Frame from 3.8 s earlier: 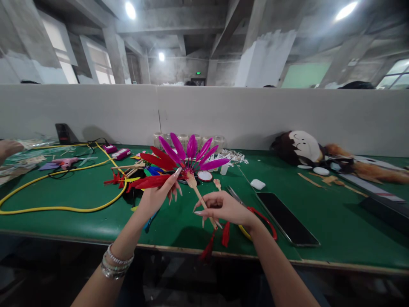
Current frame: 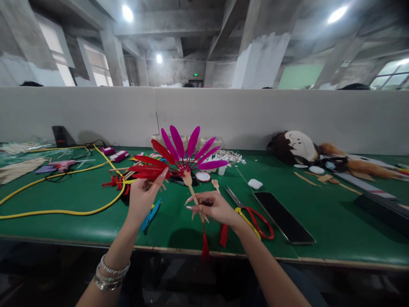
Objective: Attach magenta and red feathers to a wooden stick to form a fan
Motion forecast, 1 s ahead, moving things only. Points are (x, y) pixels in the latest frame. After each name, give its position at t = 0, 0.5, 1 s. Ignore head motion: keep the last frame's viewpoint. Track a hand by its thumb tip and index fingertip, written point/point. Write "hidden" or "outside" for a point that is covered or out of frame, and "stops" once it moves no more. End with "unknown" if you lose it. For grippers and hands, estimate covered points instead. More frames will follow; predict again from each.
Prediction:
left hand: (166, 175)/(168, 174) (163, 177)/(163, 184) (162, 178)/(164, 183)

